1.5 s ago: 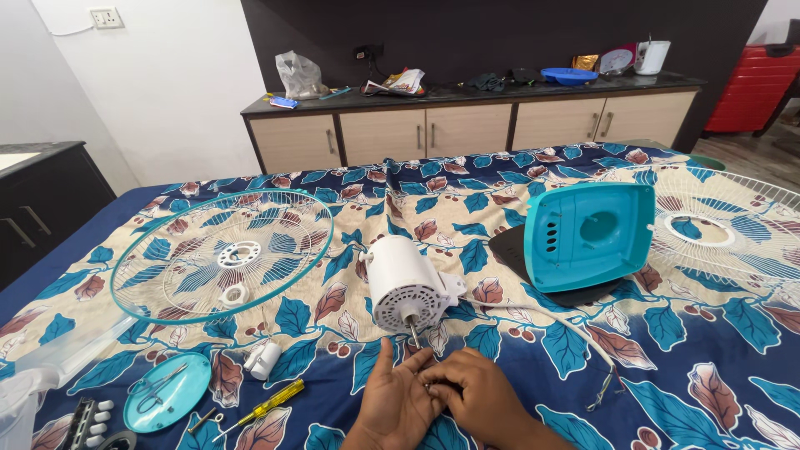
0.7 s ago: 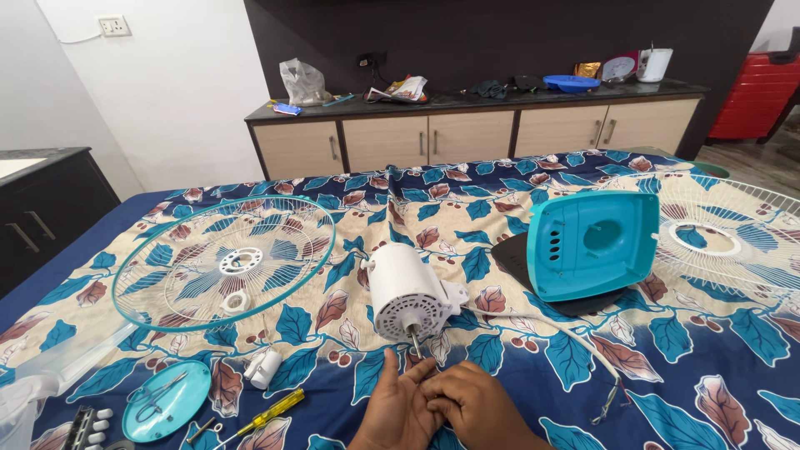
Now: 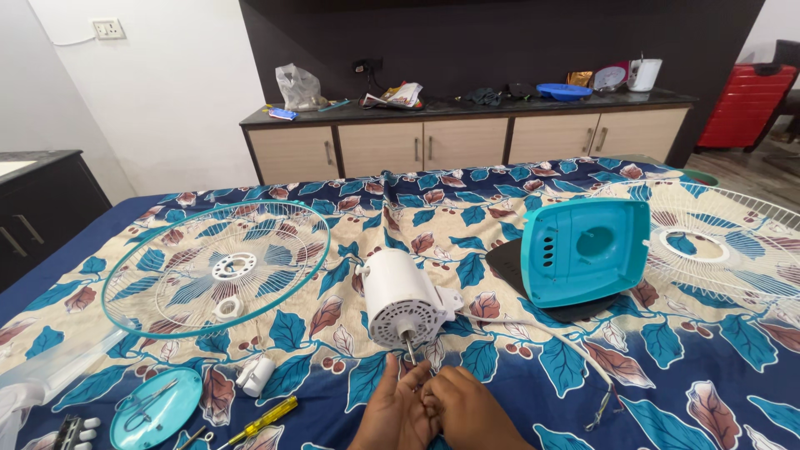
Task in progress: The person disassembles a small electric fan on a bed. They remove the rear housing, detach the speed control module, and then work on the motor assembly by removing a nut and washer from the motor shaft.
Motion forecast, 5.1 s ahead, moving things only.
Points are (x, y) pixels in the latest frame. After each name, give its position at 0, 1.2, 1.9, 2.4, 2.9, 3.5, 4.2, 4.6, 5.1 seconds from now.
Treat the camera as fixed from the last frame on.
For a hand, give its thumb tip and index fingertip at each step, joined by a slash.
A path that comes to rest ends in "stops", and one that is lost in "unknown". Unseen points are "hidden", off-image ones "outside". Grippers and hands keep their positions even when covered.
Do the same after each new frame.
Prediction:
left hand: (389, 355)/(435, 363) (465, 397)/(462, 380) (471, 400)/(468, 391) (456, 388)/(451, 380) (449, 390)/(453, 378) (445, 396)/(449, 380) (441, 401)/(447, 393) (442, 404)/(450, 400) (443, 401)/(448, 390)
right hand: (438, 405)/(436, 398) (527, 339)/(456, 351) (517, 337)/(444, 353) (511, 341)/(442, 357) (515, 338)/(442, 358) (511, 335)/(438, 361) (511, 335)/(439, 366) stops

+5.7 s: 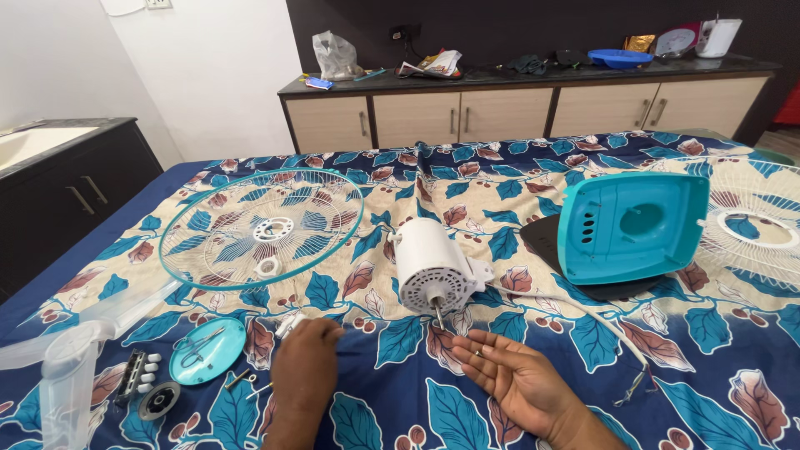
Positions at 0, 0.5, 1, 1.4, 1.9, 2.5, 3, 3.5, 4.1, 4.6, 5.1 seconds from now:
yellow-handled screwdriver: (264, 389) hidden hidden hidden hidden (432, 389) stops
small metal screw: hidden hidden hidden hidden hidden (500, 351) (481, 361) hidden hidden hidden hidden
left hand: (338, 329)/(334, 331) (319, 334)/(311, 329) (323, 327)/(312, 321) (336, 354)/(327, 341) (370, 371)/(372, 364) (452, 370)/(440, 354) (454, 329)/(438, 335) (436, 310)/(426, 326) (437, 315)/(425, 333) (434, 312)/(424, 331) (440, 322)/(425, 336)
right hand: (490, 345)/(470, 337) (490, 345)/(471, 337) (487, 350)/(474, 338) (493, 342)/(483, 344) (491, 343)/(483, 349) (489, 346)/(489, 350) (487, 358)/(479, 354) (463, 326)/(481, 290) (435, 318)/(446, 272) (447, 309)/(455, 272) (460, 302)/(468, 274)

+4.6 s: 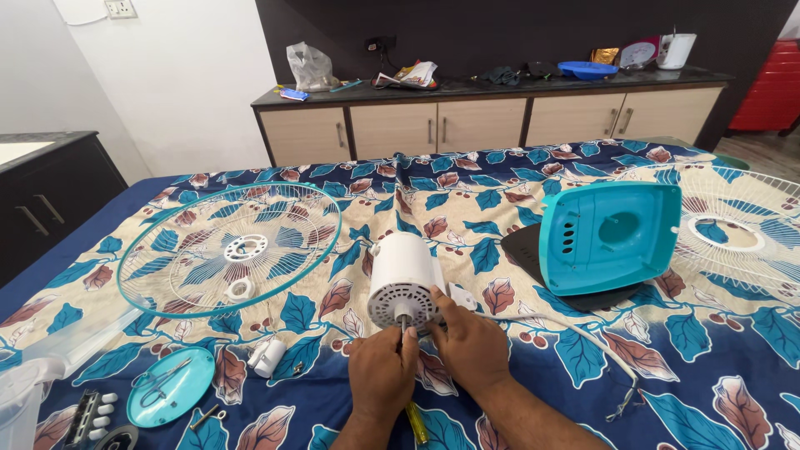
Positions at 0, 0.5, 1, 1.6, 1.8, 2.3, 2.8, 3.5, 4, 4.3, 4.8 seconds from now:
left hand: (413, 331)/(404, 351) (420, 340)/(406, 355) (420, 344)/(403, 332) (422, 347)/(404, 333) (421, 348)/(403, 331) (420, 345)/(404, 331) (420, 345)/(403, 334) (427, 343)/(407, 345) (424, 345)/(410, 335) (427, 343)/(413, 340) (418, 341)/(407, 338)
right hand: (427, 326)/(434, 288) (440, 318)/(448, 289) (440, 319)/(450, 289) (433, 327)/(452, 286) (434, 328)/(452, 287) (444, 326)/(457, 288) (441, 321)/(456, 290) (436, 324)/(456, 290) (428, 320)/(452, 290) (430, 324)/(452, 295) (430, 324)/(439, 285)

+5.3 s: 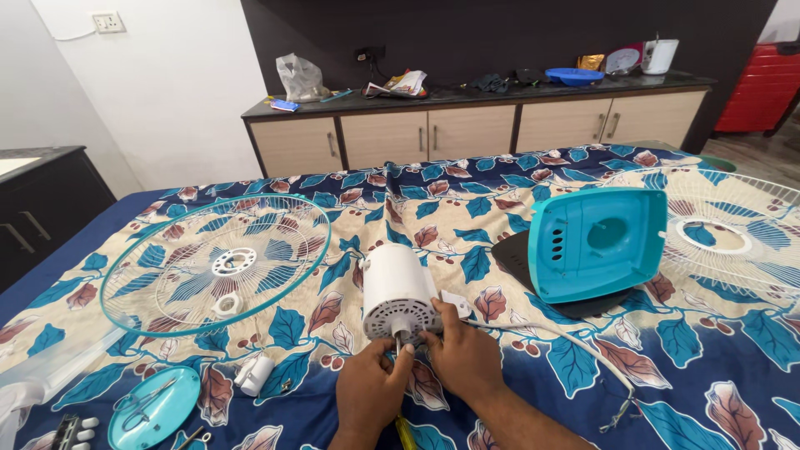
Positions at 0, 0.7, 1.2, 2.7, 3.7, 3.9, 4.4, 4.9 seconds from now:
white fan motor: (399, 295) (400, 293) (396, 298) (393, 298) (384, 298) (382, 300) (378, 300) (386, 303)
left hand: (410, 350)/(398, 353) (390, 329)/(405, 339) (396, 335)/(409, 344) (395, 341)/(407, 354) (417, 347)/(418, 345) (398, 332)/(401, 355) (394, 333)/(367, 334) (401, 335)/(372, 338)
right hand: (423, 335)/(437, 302) (409, 359)/(424, 296) (423, 345)/(421, 296) (426, 342)/(416, 301) (424, 334)/(438, 296) (423, 335)/(439, 303) (424, 334)/(434, 303) (415, 349)/(432, 288)

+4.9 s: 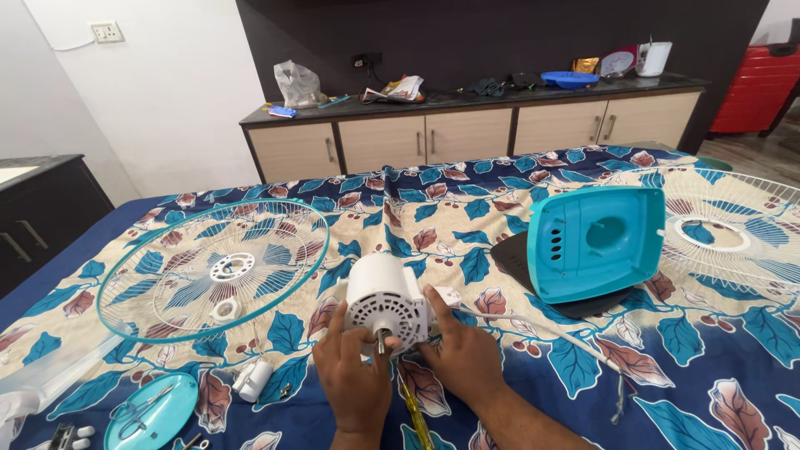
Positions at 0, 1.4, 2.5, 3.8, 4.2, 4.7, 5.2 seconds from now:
left hand: (398, 335)/(370, 338) (408, 338)/(391, 331) (413, 336)/(396, 345) (409, 342)/(396, 328) (416, 337)/(368, 294) (398, 334)/(351, 304) (386, 327)/(366, 317)
right hand: (413, 349)/(429, 287) (425, 340)/(434, 289) (403, 363)/(421, 297) (407, 347)/(426, 293) (403, 350)/(424, 294) (416, 343)/(433, 293) (418, 336)/(424, 299)

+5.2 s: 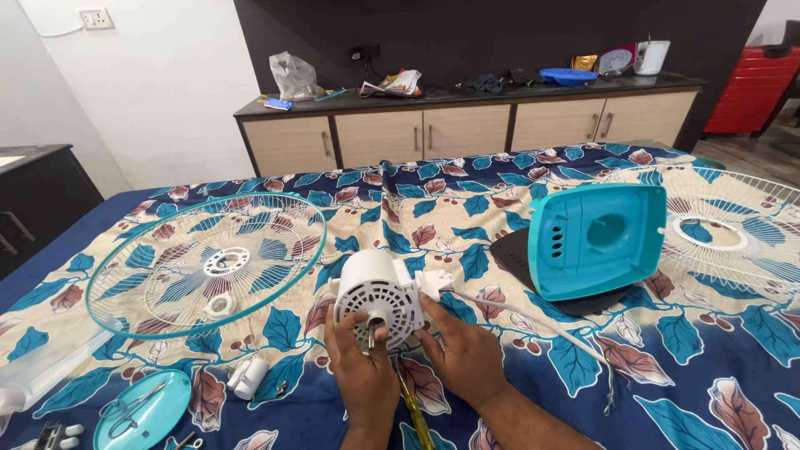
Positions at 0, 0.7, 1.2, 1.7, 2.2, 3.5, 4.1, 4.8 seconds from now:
white fan motor: (375, 299) (376, 300) (390, 297) (388, 298) (390, 297) (394, 299) stops
small metal screw: hidden hidden hidden hidden hidden (433, 369) (426, 350) (423, 335)
left hand: (385, 325)/(364, 315) (392, 319)/(374, 325) (400, 334)/(396, 333) (394, 335)/(394, 326) (395, 332)/(394, 321) (393, 338)/(397, 330) (406, 335)/(401, 330) (405, 340)/(402, 336)
right hand: (417, 335)/(423, 296) (411, 346)/(422, 293) (402, 353)/(412, 298) (406, 346)/(411, 296) (414, 353)/(422, 303) (433, 371)/(425, 353) (432, 348)/(427, 339) (424, 333)/(443, 324)

